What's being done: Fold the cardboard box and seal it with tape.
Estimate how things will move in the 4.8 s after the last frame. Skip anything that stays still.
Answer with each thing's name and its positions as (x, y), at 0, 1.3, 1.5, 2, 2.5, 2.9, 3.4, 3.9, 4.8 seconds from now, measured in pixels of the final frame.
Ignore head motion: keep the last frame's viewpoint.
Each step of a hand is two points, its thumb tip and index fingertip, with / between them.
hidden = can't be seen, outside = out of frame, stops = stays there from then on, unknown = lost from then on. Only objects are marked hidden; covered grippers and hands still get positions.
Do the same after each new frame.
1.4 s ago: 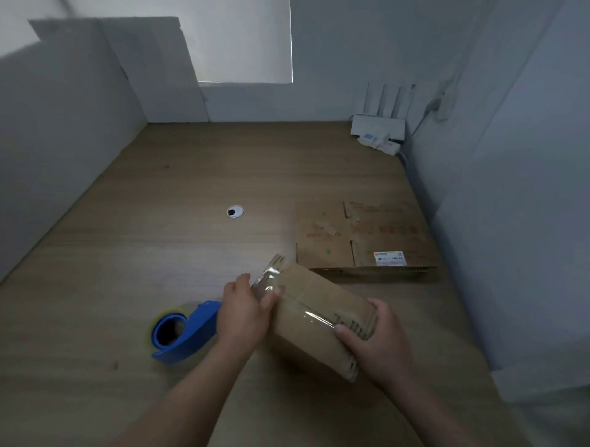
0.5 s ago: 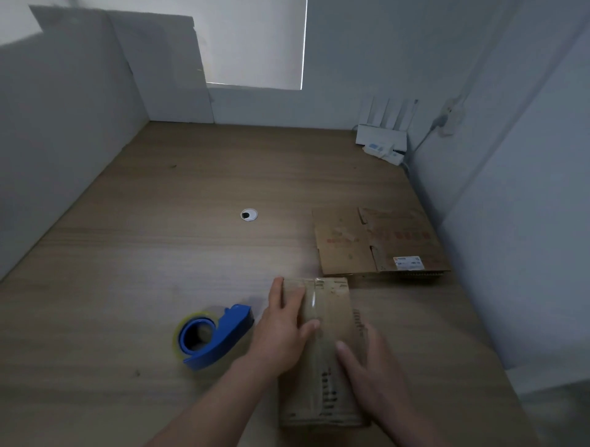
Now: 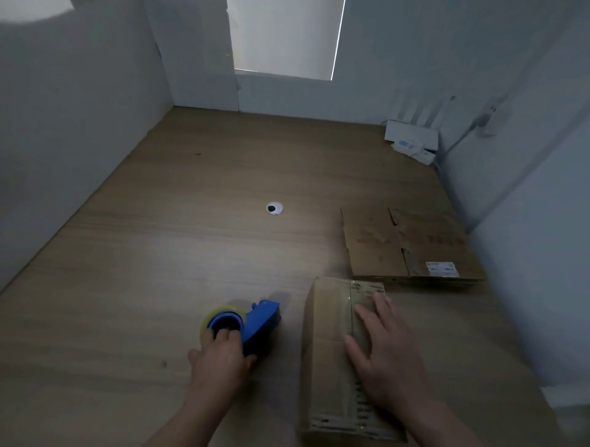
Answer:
narrow brown cardboard box: (346, 361) (343, 334) (343, 334) (343, 334) (353, 340) (347, 342) (345, 344) (348, 340) (353, 349)
blue tape dispenser: (242, 328) (314, 251) (268, 251) (252, 266) (270, 280) (266, 276) (251, 278) (285, 293) (232, 325)
left hand: (256, 350)/(238, 334) (322, 243)/(283, 255) (282, 228)/(246, 249) (266, 242)/(245, 262) (282, 260)/(261, 277) (274, 255)/(252, 276) (265, 262)/(237, 273) (297, 273)/(273, 271) (307, 291)/(298, 273)
right hand: (347, 338)/(354, 307) (359, 251)/(356, 259) (398, 259)/(400, 265) (374, 272)/(370, 282) (381, 276)/(413, 265) (356, 279)/(358, 274) (354, 281)/(356, 277) (355, 282)/(357, 280) (358, 286)/(358, 279)

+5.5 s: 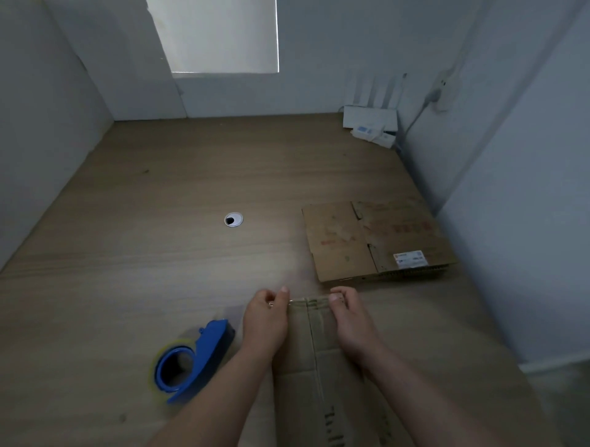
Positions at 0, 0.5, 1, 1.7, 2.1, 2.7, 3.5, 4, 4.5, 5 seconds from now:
narrow brown cardboard box: (318, 373) (317, 372) (319, 394) (351, 400) (349, 386) (328, 368) (300, 404) (306, 405) (330, 393) (330, 393)
blue tape dispenser: (194, 361) (194, 361) (194, 361) (194, 361) (194, 361) (194, 361) (194, 356) (207, 332) (255, 322) (233, 318)
left hand: (283, 284)/(288, 302) (280, 292)/(287, 307) (277, 300)/(279, 302) (292, 355)/(265, 323) (328, 352)/(301, 313) (306, 329)/(288, 284) (197, 384)/(192, 365) (191, 368)/(180, 362) (222, 353)/(215, 338) (238, 304)/(204, 320)
right hand: (332, 293)/(327, 292) (334, 291)/(336, 277) (332, 300)/(328, 305) (430, 354)/(422, 381) (424, 391)/(441, 371) (331, 369)/(348, 328) (275, 398)/(302, 339) (294, 331)/(298, 297) (315, 300)/(309, 300) (364, 289)/(363, 298)

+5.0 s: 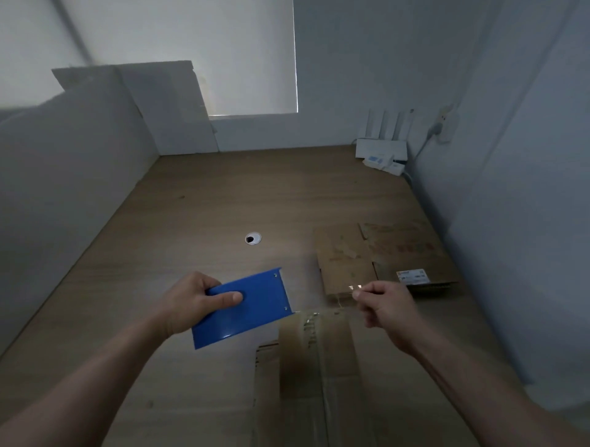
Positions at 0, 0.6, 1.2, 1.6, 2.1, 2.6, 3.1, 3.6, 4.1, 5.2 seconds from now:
narrow brown cardboard box: (321, 380) (321, 380) (307, 372) (300, 371) (297, 369) (299, 370) (300, 376) (312, 372) (318, 370) (319, 420)
blue tape dispenser: (243, 308) (246, 311) (246, 314) (221, 325) (239, 325) (213, 339) (206, 360) stops
left hand: (247, 293)/(221, 311) (252, 292)/(232, 310) (252, 295)/(231, 311) (219, 307)/(205, 328) (246, 307)/(217, 317) (218, 351)/(207, 360) (265, 328)/(258, 313) (293, 321)/(291, 298) (292, 300)/(299, 315) (293, 385)/(253, 341)
right hand: (356, 295)/(355, 302) (347, 302)/(341, 310) (312, 309)/(312, 293) (308, 314)/(311, 298) (306, 313)/(309, 299) (307, 314)/(309, 305) (306, 314)/(311, 299) (312, 316)/(314, 316) (323, 306)/(324, 311) (395, 375)/(387, 371)

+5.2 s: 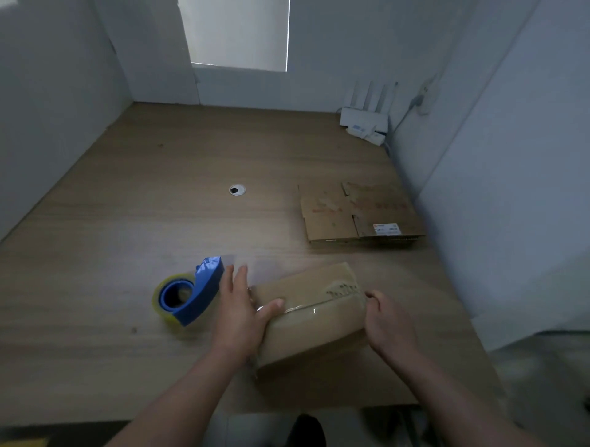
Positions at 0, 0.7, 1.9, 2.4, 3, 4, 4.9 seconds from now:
narrow brown cardboard box: (309, 318) (311, 309) (317, 304) (309, 299) (306, 290) (323, 302) (250, 426)
left hand: (282, 299)/(245, 264) (267, 273)/(267, 285) (265, 262)/(261, 267) (233, 272)/(254, 283) (275, 307)/(228, 270) (294, 327)/(303, 336) outside
right hand: (372, 294)/(364, 295) (359, 284)/(351, 279) (378, 257)/(346, 281) (391, 271)/(361, 283) (358, 266)/(341, 269) (356, 314)/(354, 303) (305, 430)/(287, 403)

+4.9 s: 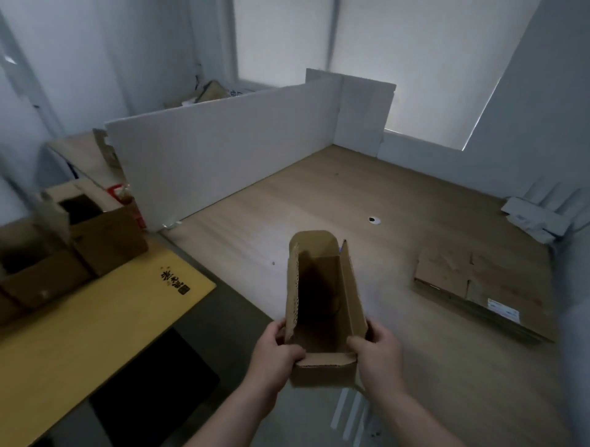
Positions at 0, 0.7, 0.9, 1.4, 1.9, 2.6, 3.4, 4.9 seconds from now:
narrow brown cardboard box: (323, 309) (48, 365) outside outside outside outside outside hidden
left hand: (303, 352)/(295, 320) outside outside outside unknown
right hand: (349, 337)/(347, 316) (90, 373)/(95, 335) (15, 392)/(13, 356) outside outside outside outside (333, 283)/(345, 275)

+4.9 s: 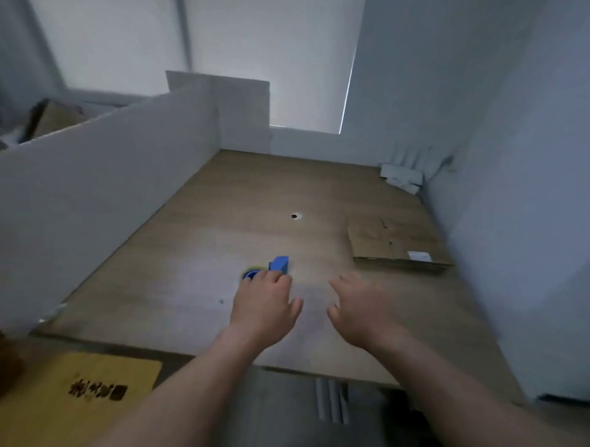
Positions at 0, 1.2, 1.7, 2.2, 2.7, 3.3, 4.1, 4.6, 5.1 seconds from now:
cardboard box with red print and 3321 label: (396, 241) (404, 225) (405, 216) (416, 207) (399, 255) (405, 257) (403, 264) (392, 261) (388, 257)
left hand: (300, 295)/(286, 289) (379, 263)/(371, 239) (383, 250)/(368, 231) (369, 200)/(366, 199) (363, 251)/(356, 245) (376, 271)/(364, 259) (374, 271)/(364, 259) (356, 263)/(351, 261) (356, 262)/(355, 259)
right hand: (329, 301)/(331, 286) (422, 266)/(433, 242) (424, 246)/(436, 238) (433, 196)/(444, 203) (422, 244)/(434, 244) (417, 274)/(416, 266) (418, 268)/(421, 257) (402, 260)/(400, 254) (400, 260)/(400, 254)

